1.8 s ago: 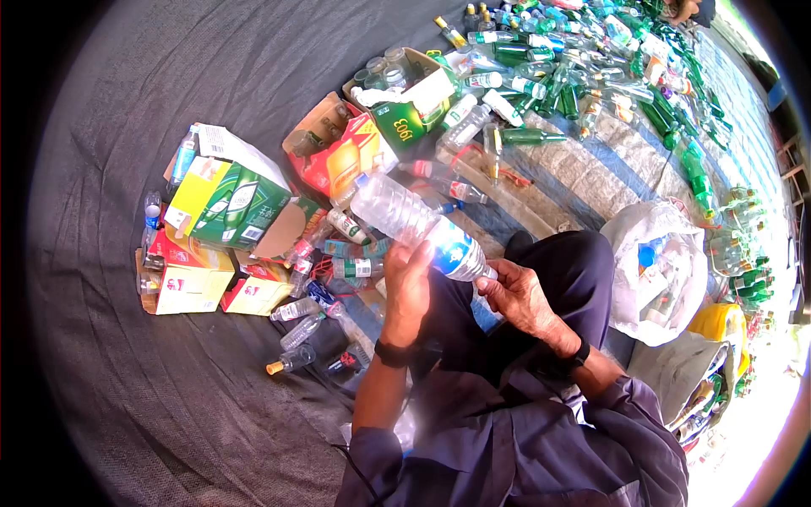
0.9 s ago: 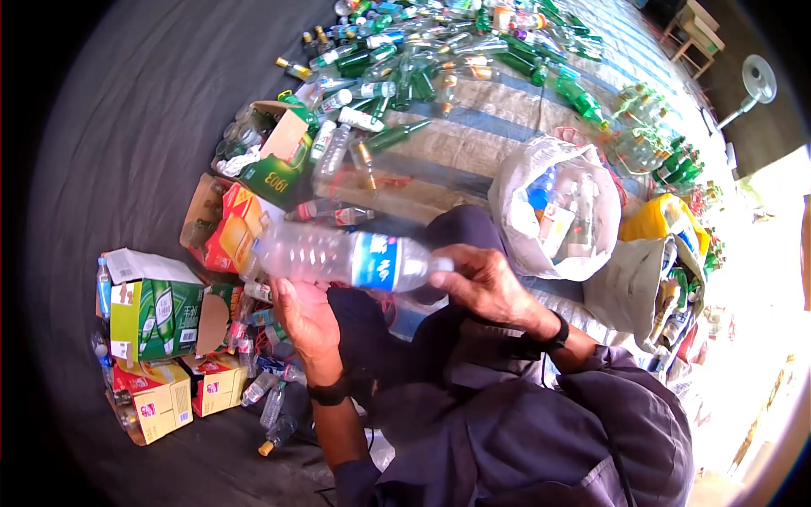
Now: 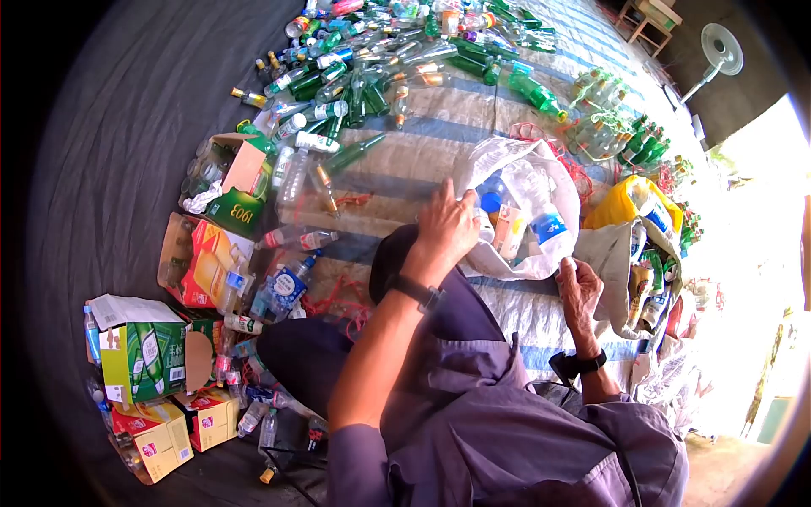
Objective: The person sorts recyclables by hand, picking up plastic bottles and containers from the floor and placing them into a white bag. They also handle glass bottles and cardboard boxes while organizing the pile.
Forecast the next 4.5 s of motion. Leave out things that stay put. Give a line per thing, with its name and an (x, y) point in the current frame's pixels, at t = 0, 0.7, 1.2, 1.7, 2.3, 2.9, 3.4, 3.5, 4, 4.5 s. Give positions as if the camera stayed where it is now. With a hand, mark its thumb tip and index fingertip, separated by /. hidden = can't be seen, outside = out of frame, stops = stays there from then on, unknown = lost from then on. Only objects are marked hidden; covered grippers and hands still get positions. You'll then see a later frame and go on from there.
clear water bottle with blue label: (545, 226) (490, 199) (484, 192) stops
white bottle with green label and cap: hidden hidden hidden hidden hidden hidden (309, 365) (309, 365) (303, 360) (292, 365)
left hand: (472, 215)/(465, 184) (473, 203)/(479, 182) (468, 203)/(478, 183) (467, 208)/(475, 185) (460, 204)/(466, 183) (416, 204)/(416, 179) (259, 392)/(261, 392) (302, 406)/(304, 409) (317, 356)/(309, 366) (294, 360)/(289, 363)
right hand: (565, 258)/(560, 261) (485, 217)/(498, 232) (475, 203)/(491, 221) (569, 210)/(581, 203) (589, 215)/(592, 214) (557, 212)/(568, 188) (449, 205)/(446, 175) (426, 209)/(425, 180) (374, 222)/(378, 203) (379, 236)/(375, 229)

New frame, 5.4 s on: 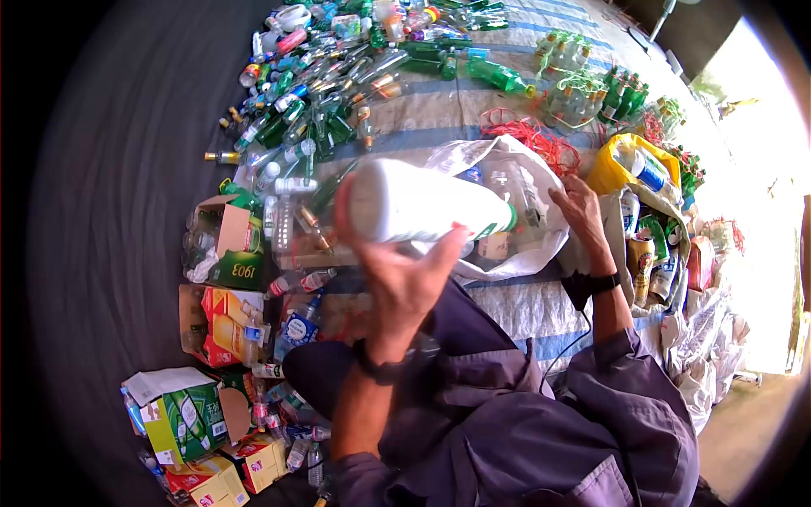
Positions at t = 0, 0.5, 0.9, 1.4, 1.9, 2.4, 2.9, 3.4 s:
white woven bag: (501, 209) (487, 209) (485, 215) (478, 215) (482, 217) stops
white bottle with green label and cap: (428, 207) (544, 205) (558, 223) (549, 218) (546, 212) (546, 212) hidden hidden
left hand: (458, 224)/(351, 170) (538, 223)/(522, 185) (557, 279)/(573, 233) (541, 223)/(534, 204) (540, 265)/(538, 240) (508, 278)/(509, 274) (480, 271)/(480, 256) (145, 341)/(139, 331)
right hand: (552, 190)/(557, 183) (565, 195)/(564, 205) (562, 199)/(555, 205) (565, 208)/(560, 207) (547, 217)/(562, 203) (543, 209)/(560, 204) (543, 212)/(559, 210) (566, 220)/(573, 213)

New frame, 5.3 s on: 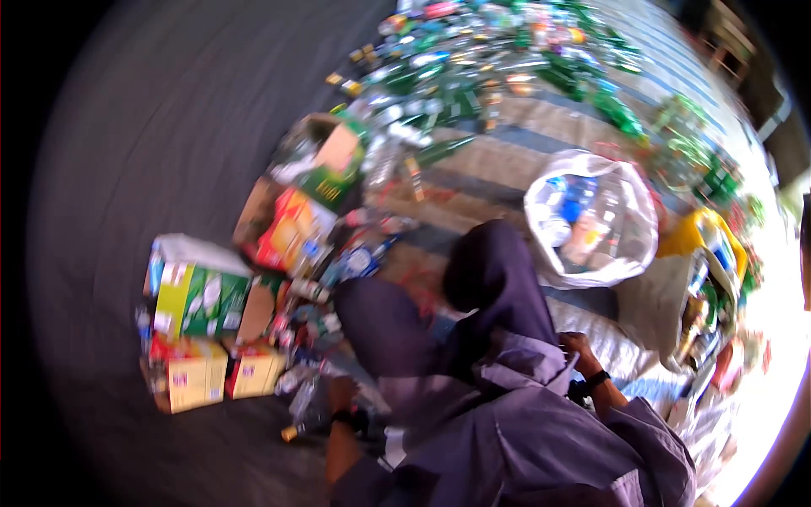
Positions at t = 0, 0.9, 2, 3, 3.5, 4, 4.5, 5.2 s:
white bottle with green label and cap: hidden (362, 302) (358, 312) (483, 209) (595, 261) (604, 292) (630, 234) (596, 247)
left hand: (353, 383)/(350, 385) (370, 326)/(363, 327) (356, 322)/(363, 323) (461, 252)/(443, 206) (578, 289)/(574, 240) (581, 319)/(589, 268) (561, 289)/(568, 258) (565, 268)/(564, 265)
right hand: (561, 335)/(554, 334) (553, 360)/(557, 362) (559, 352)/(563, 356) (588, 291)/(588, 304) (634, 252)/(609, 239) (645, 286)/(631, 278) (671, 242)/(658, 239) (627, 241)/(642, 235)

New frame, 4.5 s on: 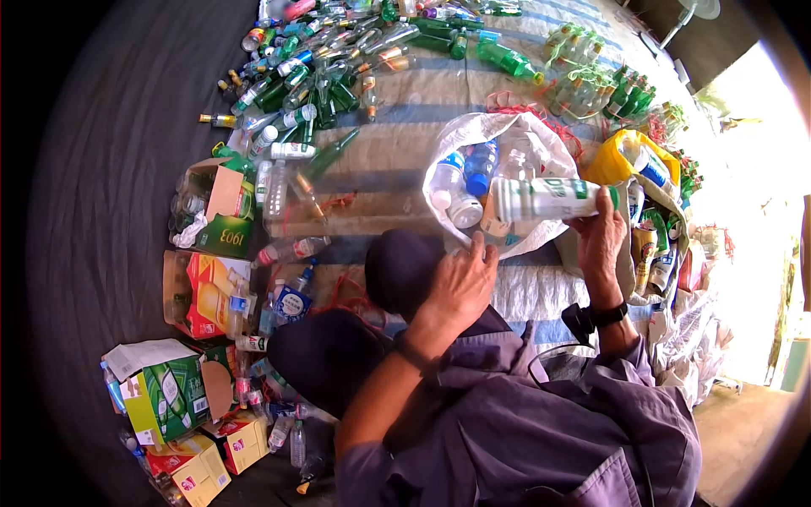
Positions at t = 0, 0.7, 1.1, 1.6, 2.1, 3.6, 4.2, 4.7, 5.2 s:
white bottle with green label and cap: (553, 199) (516, 222) (514, 224) (523, 227) stops
left hand: (491, 275)/(489, 241) (489, 252)/(487, 249) (486, 250)/(487, 244) (483, 251)/(482, 244) (498, 253)/(505, 230) (490, 250)/(498, 226) (489, 250)/(492, 223) (487, 255)/(497, 233) (494, 252)/(498, 228)
right hand: (602, 189)/(585, 188) (551, 199)/(565, 185) (544, 207)/(556, 195) (574, 222)/(575, 212) (542, 241)/(539, 225) (517, 261)/(505, 262) (503, 186)/(502, 177) (460, 143)/(458, 126) (486, 202)/(486, 176)

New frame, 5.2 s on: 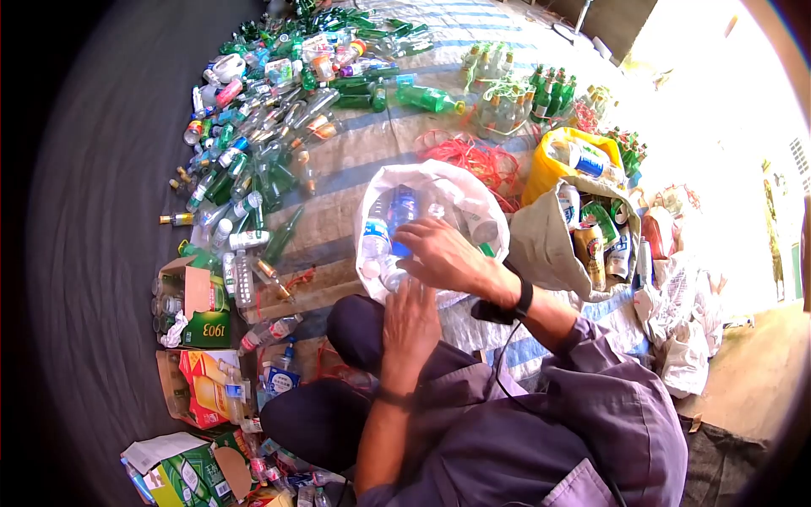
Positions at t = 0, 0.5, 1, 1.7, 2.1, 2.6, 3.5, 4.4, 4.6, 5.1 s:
clear bottle with green and white label: hidden hidden (289, 446) (289, 446) (289, 446) (289, 446) (297, 435) (263, 440) (240, 411) (244, 378)
left hand: (431, 301)/(428, 279) (351, 331)/(337, 309) (294, 467)/(292, 468) (363, 448)/(365, 450) (361, 445)/(362, 446) (342, 432)/(344, 433) (294, 449)/(279, 442) (281, 458)/(261, 456) (258, 436)/(229, 430) (254, 405)/(217, 386)
right hand: (405, 261)/(398, 238) (411, 311)/(398, 290) (387, 328)/(368, 315) (288, 444)/(275, 434) (275, 414)/(258, 406) (270, 404)/(261, 397) (285, 392)/(279, 381) (289, 397)/(279, 386) (273, 399)/(258, 378) (252, 338)/(256, 335)

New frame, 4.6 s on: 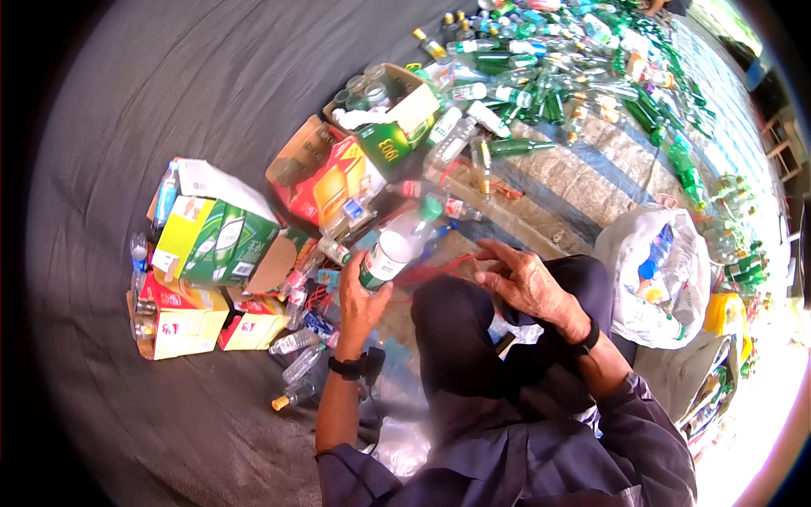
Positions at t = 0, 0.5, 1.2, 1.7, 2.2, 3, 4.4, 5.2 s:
clear bottle with green and white label: (398, 245) (525, 245) (603, 275) (644, 305) (644, 308) (662, 309) (709, 276) (687, 260)
left hand: (387, 282)/(362, 249) (474, 269)/(477, 219) (580, 296)/(556, 243) (631, 319)/(620, 278) (649, 316)/(637, 280) (650, 325)/(661, 284) (644, 269)/(642, 244) (647, 249)/(648, 237)
right hand: (483, 277)/(482, 245) (594, 232)/(578, 227) (663, 260)/(647, 279) (690, 295)/(679, 314) (664, 321)/(678, 307) (695, 311)/(684, 323) (699, 314)/(718, 306) (666, 287)/(687, 276)

